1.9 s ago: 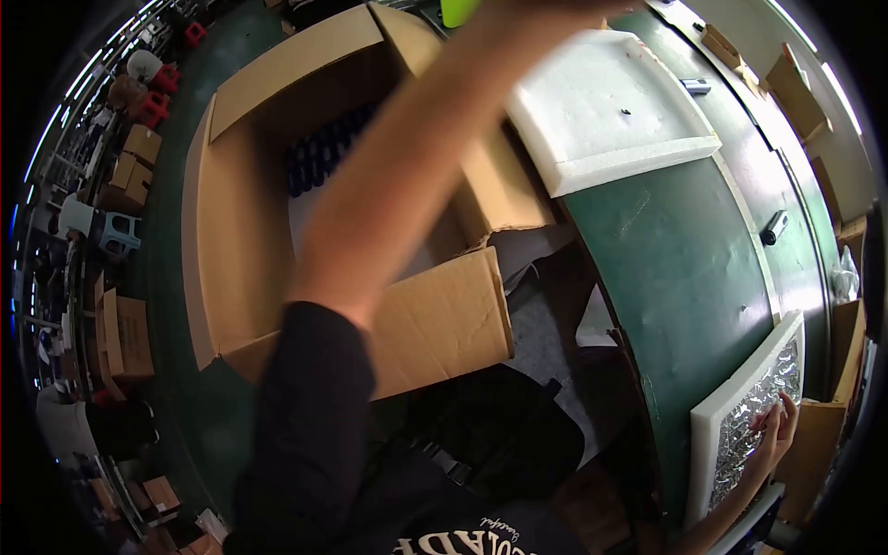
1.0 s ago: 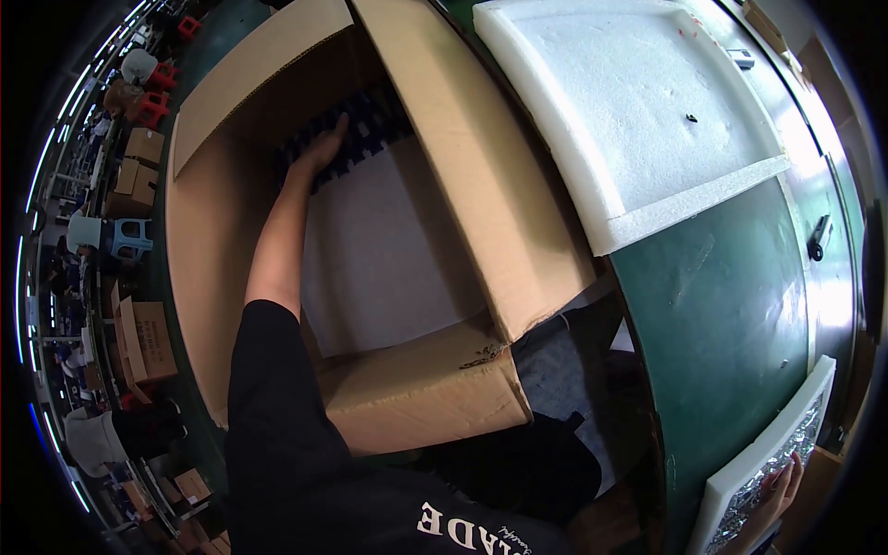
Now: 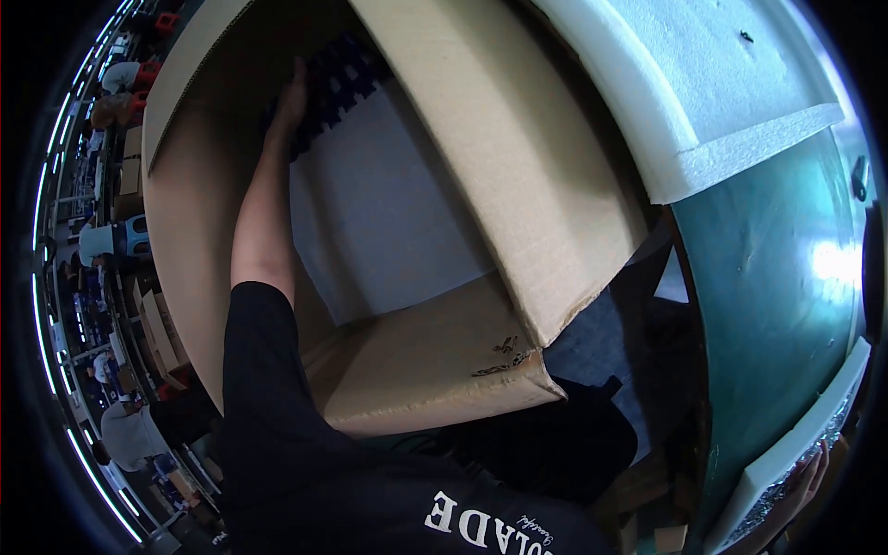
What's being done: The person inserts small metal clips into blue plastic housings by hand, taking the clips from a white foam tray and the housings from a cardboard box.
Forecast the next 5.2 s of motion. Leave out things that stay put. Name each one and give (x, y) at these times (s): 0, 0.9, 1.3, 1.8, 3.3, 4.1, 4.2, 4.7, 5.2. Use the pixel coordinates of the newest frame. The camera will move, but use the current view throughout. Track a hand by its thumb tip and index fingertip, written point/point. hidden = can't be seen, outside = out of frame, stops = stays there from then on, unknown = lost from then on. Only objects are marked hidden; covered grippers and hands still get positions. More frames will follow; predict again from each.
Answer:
bunch of blue plastic housings: (326, 90) (328, 90) (339, 88) (323, 92) (283, 115) hidden hidden (713, 9) (686, 4)
left hand: (295, 60)/(319, 78) (318, 62)/(336, 73) (350, 57)/(353, 77) (347, 74)/(342, 84) (260, 57)/(281, 92) unknown
right hand: (818, 458)/(823, 442) (817, 454)/(823, 438) (816, 451)/(821, 437) (818, 449)/(822, 435) (809, 450)/(813, 436) (804, 435)/(804, 427) (802, 440)/(804, 431) (802, 439)/(805, 430) (808, 439)/(810, 426)

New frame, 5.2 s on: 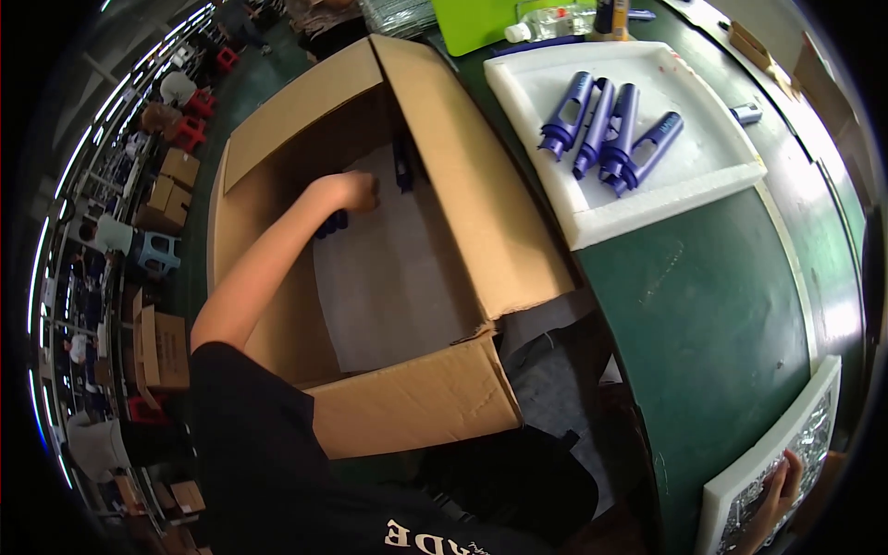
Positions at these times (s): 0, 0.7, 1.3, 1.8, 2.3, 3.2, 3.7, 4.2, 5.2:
blue plastic housing: (402, 164) (402, 164) (391, 147) (389, 199) (391, 204) stops
blue plastic housing: hidden (422, 152) (407, 149) (401, 220) (414, 225) (407, 224) (422, 233) (421, 232) (401, 228)
left hand: (378, 200)/(370, 200) (436, 178)/(431, 168) (409, 162)/(403, 158) (392, 233)/(388, 225) (396, 219)/(380, 217) (403, 239)/(397, 235) (414, 238)/(399, 221) (413, 242)/(409, 222) (390, 233)/(386, 223)

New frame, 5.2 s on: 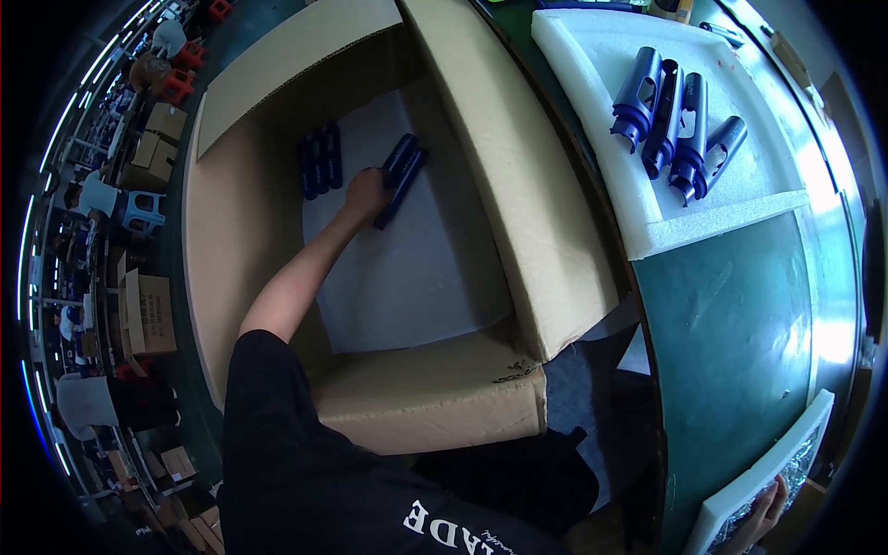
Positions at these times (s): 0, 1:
blue plastic housing: (391, 165) (356, 153)
blue plastic housing: (401, 187) (376, 140)
left hand: (389, 193)/(385, 181) (342, 141)/(349, 129)

